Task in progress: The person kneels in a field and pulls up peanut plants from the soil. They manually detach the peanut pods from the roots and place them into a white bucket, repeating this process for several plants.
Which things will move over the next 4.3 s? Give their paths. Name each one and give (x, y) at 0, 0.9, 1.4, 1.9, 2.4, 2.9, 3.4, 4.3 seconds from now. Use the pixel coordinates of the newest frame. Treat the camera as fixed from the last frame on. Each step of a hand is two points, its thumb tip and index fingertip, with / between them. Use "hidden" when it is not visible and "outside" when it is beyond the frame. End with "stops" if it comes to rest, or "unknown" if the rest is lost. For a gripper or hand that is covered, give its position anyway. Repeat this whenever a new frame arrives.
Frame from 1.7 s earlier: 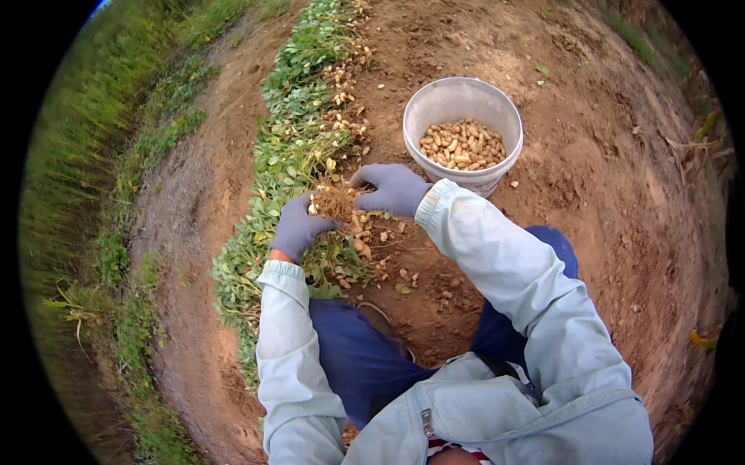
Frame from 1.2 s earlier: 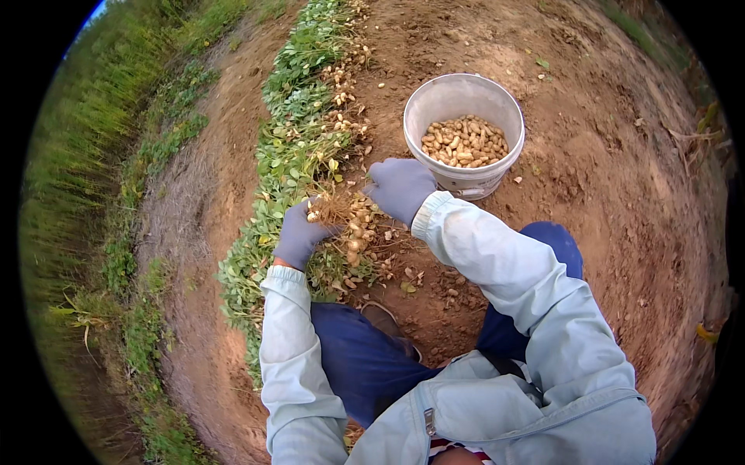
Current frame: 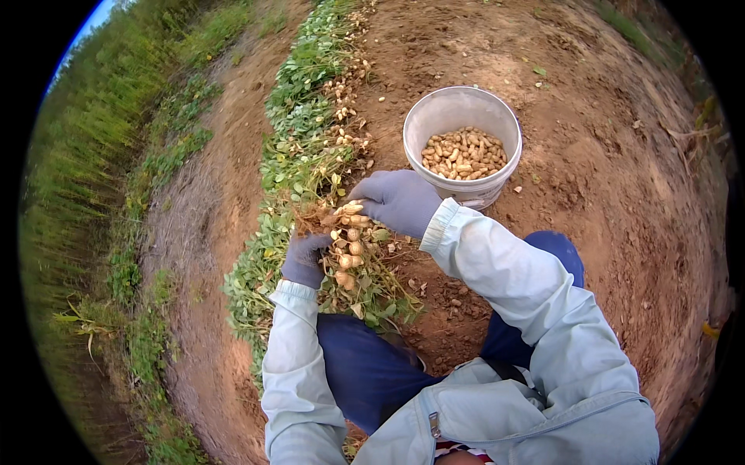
peanut plant with dense roots and many pods: (346, 256) (357, 254) (356, 252) (366, 255) (375, 254) (359, 251) (365, 261) (379, 250)
left hand: (332, 237)/(340, 212) (345, 226)/(352, 209) (328, 227)/(339, 211) (350, 205)/(364, 201) (344, 201)/(356, 195) (325, 212)/(336, 197) (320, 209)/(338, 204) (350, 199)/(361, 197)
right hand: (361, 206)/(357, 198) (375, 194)/(377, 184) (359, 209)/(368, 216) (388, 190)/(387, 188) (408, 179)/(406, 173) (368, 198)/(359, 179) (347, 218)/(345, 197) (395, 175)/(405, 163)

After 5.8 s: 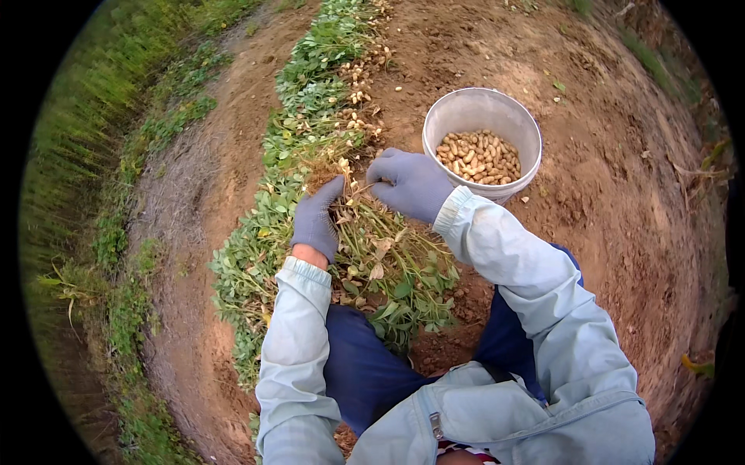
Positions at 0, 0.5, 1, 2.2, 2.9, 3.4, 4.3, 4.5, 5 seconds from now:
peanut plant with dense roots and many pods: (367, 230) (345, 216) (269, 237) (302, 423) hidden hidden hidden hidden hidden
leafy green peanut plant: hidden hidden hidden (325, 249) (287, 207) (274, 200) (283, 184) (273, 179) (296, 155)
left hand: (338, 179)/(341, 176) (309, 185)/(307, 172) (270, 238)/(263, 215) (253, 325)/(250, 319) (286, 217)/(319, 222) (306, 195)/(306, 193) (335, 189)/(321, 187) (339, 190)/(317, 180) (345, 190)/(331, 176)
right hand: (372, 192)/(372, 182) (439, 138)/(443, 130) (454, 156)/(459, 152) (360, 258)/(359, 248) (295, 230)/(284, 220) (348, 206)/(354, 197) (376, 184)/(375, 176) (414, 150)/(417, 135) (358, 211)/(364, 188)

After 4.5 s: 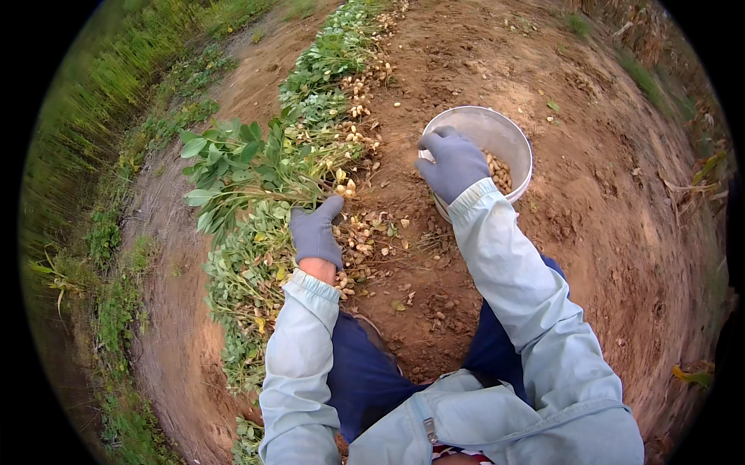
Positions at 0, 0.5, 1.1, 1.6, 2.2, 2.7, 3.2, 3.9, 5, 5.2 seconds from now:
leafy green peanut plant: (274, 184) (299, 161) (295, 168) (297, 162) (310, 150) (331, 164) (295, 170) (266, 448) (257, 460) (257, 460)
thin peanut stem with pods: hidden hidden hidden hidden hidden hidden hidden (279, 382) (242, 359) (228, 333)
left hand: (338, 197)/(318, 187) (345, 198)/(332, 183) (348, 200)/(328, 193) (349, 200)/(335, 189) (360, 203)/(346, 194) (363, 216)/(358, 201) (323, 201)/(326, 199) (275, 446)/(264, 457) (233, 360)/(236, 357) (216, 338)/(220, 335)
right hand: (412, 162)/(415, 148) (356, 218)/(362, 197) (362, 214)/(362, 203) (371, 182)/(371, 175) (370, 204)/(378, 206) (377, 216)/(376, 216) (441, 166)/(441, 158) (456, 179)/(452, 171) (446, 207)/(443, 199) (423, 216)/(419, 206)

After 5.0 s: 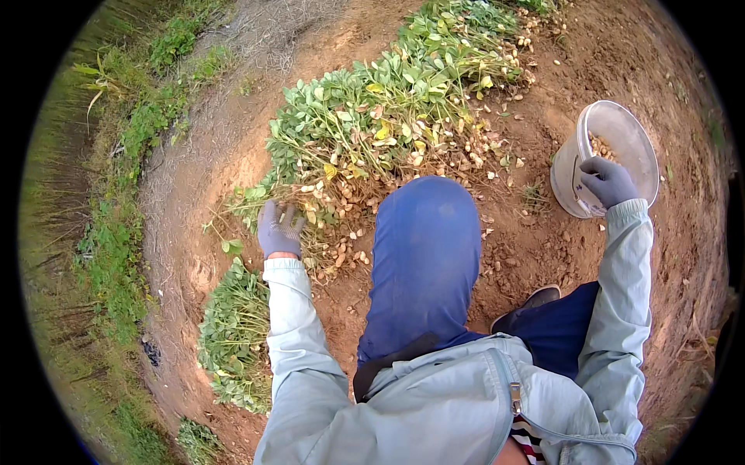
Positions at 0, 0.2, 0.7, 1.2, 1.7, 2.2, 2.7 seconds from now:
thin peanut stem with pods: (279, 203) (287, 167) (483, 82) (531, 108) (527, 119) (532, 116) (513, 102)
left hand: (271, 201)/(273, 199) (273, 167)/(276, 165) (452, 60)/(450, 61) (526, 110)/(511, 93) (528, 134)/(523, 108) (528, 127)/(505, 114) (522, 113)/(493, 111)
right hand: (586, 177)/(584, 169) (570, 170)/(569, 160) (536, 152)/(535, 123) (571, 114)/(555, 117) (584, 118)/(582, 117) (541, 135)/(549, 124) (565, 144)/(563, 138)

